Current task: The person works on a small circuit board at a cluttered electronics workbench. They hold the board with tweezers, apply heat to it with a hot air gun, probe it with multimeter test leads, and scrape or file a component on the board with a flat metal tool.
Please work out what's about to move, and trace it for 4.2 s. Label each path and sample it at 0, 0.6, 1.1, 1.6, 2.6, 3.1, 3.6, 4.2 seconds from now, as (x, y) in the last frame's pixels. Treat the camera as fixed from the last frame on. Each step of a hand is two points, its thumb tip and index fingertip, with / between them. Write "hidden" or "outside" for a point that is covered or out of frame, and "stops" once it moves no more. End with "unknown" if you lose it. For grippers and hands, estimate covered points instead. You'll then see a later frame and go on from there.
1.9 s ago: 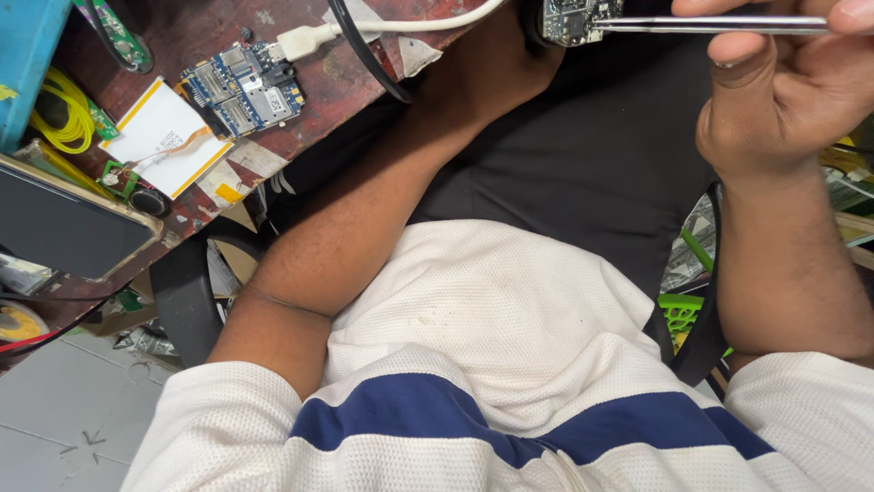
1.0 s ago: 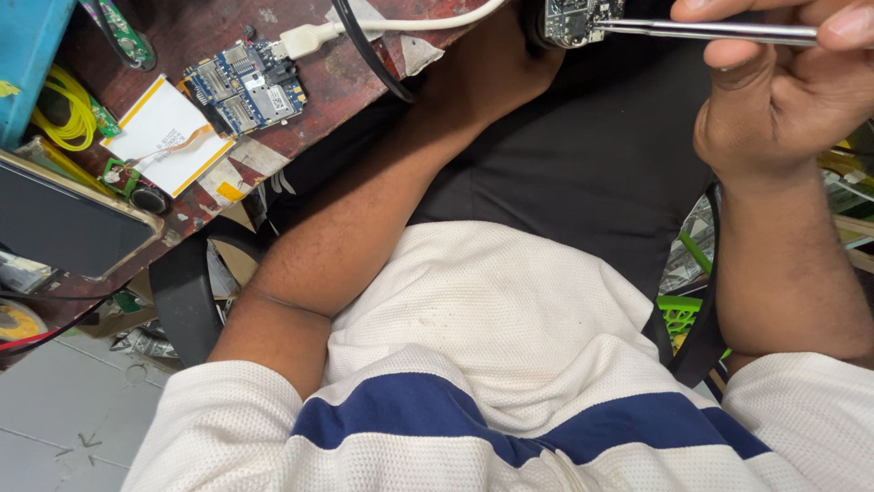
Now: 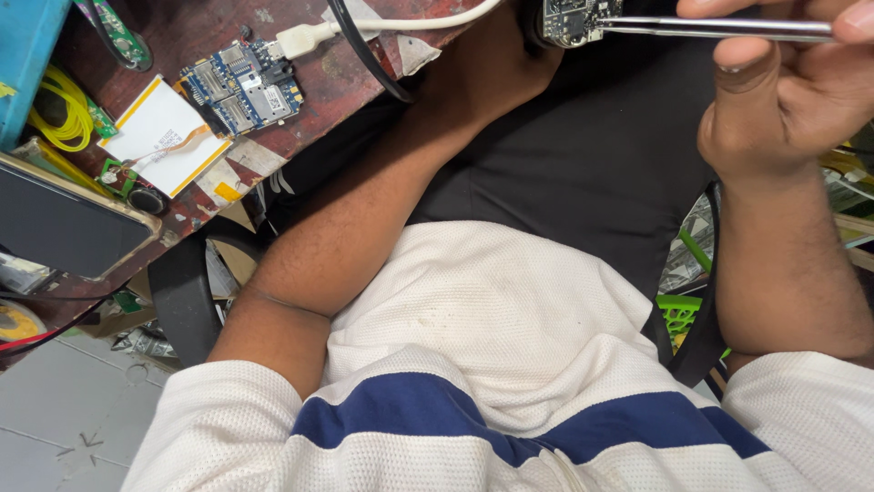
metal tweezers: (772, 29) (735, 99) (718, 118) (670, 198) hidden hidden (443, 278) (462, 254)
hot air gun: (534, 30) (531, 73) (527, 84) (516, 140) (416, 198) (404, 204) (390, 199) (398, 183)
left hand: (560, 33)/(538, 19) (555, 75)/(538, 55) (548, 92)/(530, 68) (540, 141)/(524, 122) (422, 200)/(412, 171) (409, 205)/(402, 178) (405, 199)/(397, 179) (415, 187)/(405, 167)
right hand: (722, 52)/(810, 10) (698, 116)/(771, 81) (680, 130)/(749, 105) (646, 204)/(696, 189) (553, 169)/(548, 194) (513, 214)/(516, 206) (415, 279)/(431, 247) (427, 258)/(438, 225)

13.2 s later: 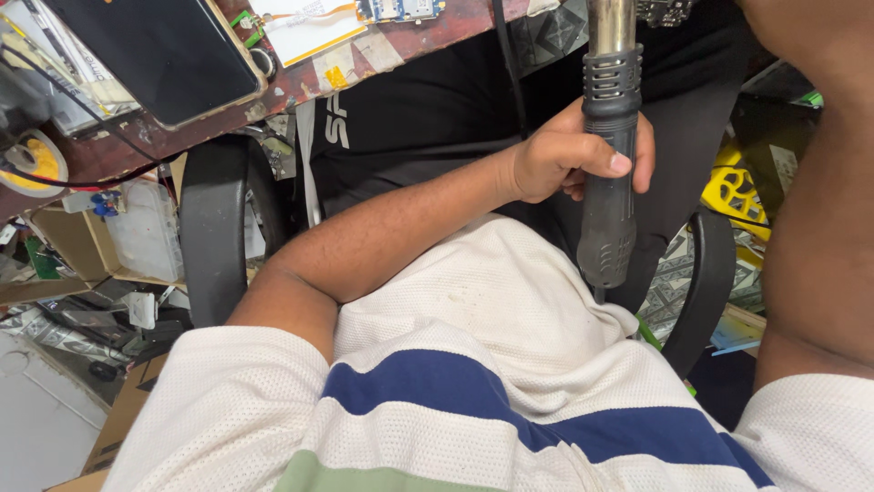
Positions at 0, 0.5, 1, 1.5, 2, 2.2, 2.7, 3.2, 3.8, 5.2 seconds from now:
hot air gun: (610, 130) (613, 133) (514, 87) (583, 164) (581, 102) (586, 107) outside hidden hidden hidden
left hand: (614, 167)/(633, 180) (616, 204)/(632, 198) (541, 167)/(558, 153) (580, 176)/(609, 130) (584, 117)/(587, 82) (594, 128)/(593, 92) (696, 72)/(653, 19) unknown

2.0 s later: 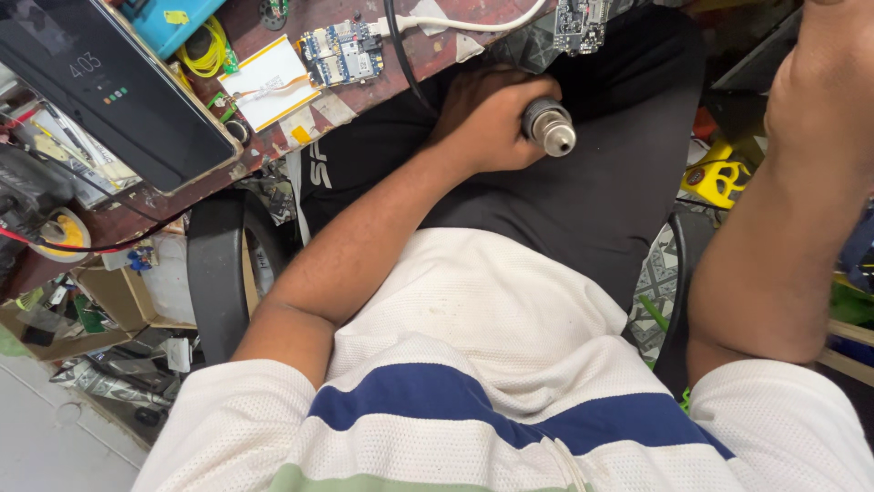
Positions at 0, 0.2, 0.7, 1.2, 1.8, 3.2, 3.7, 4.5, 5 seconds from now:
metal tweezers: hidden hidden outside outside outside outside (752, 32) (741, 92) (795, 56)
hot air gun: (546, 124) (552, 129) outside hidden hidden hidden hidden hidden hidden
left hand: (551, 138)/(549, 105) (562, 148)/(557, 114) (586, 112)/(545, 67) unknown
right hand: (822, 19)/outside (826, 18)/outside outside outside outside outside (656, 34)/outside (678, 111)/(727, 50) (800, 115)/(783, 67)

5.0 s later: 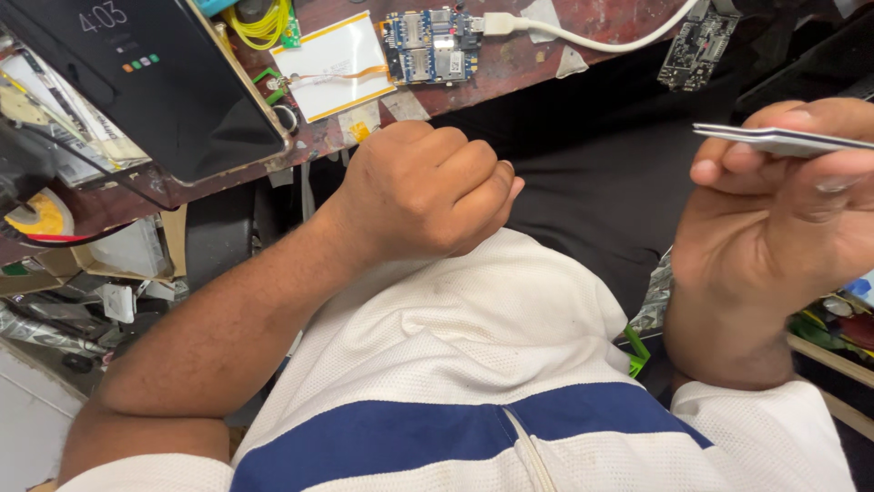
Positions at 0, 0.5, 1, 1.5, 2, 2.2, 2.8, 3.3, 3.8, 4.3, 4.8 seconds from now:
metal tweezers: (792, 139) (830, 146) outside outside outside (655, 198) (564, 187) (533, 159) (519, 148) (564, 112) (557, 117)
left hand: (505, 169)/(478, 188) (496, 165)/(475, 179) (494, 155)/(469, 164) (484, 139)/(458, 147) (499, 134)/(480, 138) (497, 145)/(530, 128) (516, 113)/(546, 107) (499, 97)/(537, 93) (483, 109)/(496, 101) (350, 63)/outside (307, 32)/outside
right hand: (788, 192)/(779, 142) (811, 193)/(786, 147) outside outside (816, 147)/outside (603, 148)/(636, 164) (551, 175)/(549, 188) (583, 186)/(555, 176) (527, 183)/(512, 177) (559, 156)/(550, 143) (552, 161)/(542, 147)

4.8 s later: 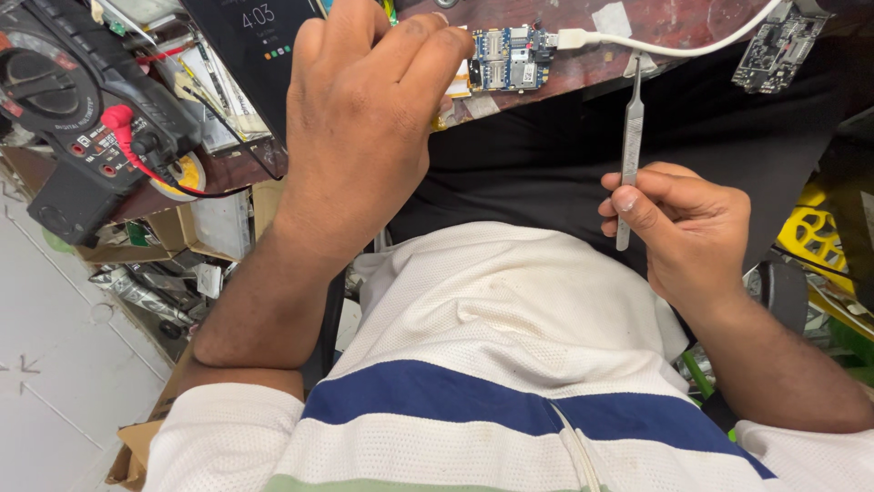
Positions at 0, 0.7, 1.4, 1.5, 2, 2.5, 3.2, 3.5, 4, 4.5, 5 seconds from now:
metal tweezers: (631, 154) (649, 140) (468, 118) (444, 104) (427, 82) (362, 62) (366, 95) (361, 95) (352, 74) hidden hidden
black smartphone in a clear case: (253, 48) (253, 48) (253, 48) (253, 48) (337, 21) (224, 49) (312, 6) (299, 5) (280, 4) outside (205, 28)
left hand: (427, 79)/(453, 48) (571, 191)/(536, 184) (398, 77)/outside (395, 72)/outside outside/(301, 7) (272, 5)/outside outside unknown
right hand: (622, 194)/(614, 181) (630, 182)/(623, 178) (467, 159)/(459, 144) (445, 139)/(436, 127) (424, 123)/(419, 122) (365, 94)/(364, 90) (354, 68)/(351, 74) (344, 75)/(341, 62) (349, 102)/(354, 52) (331, 97)/(338, 55) (444, 211)/(449, 165)

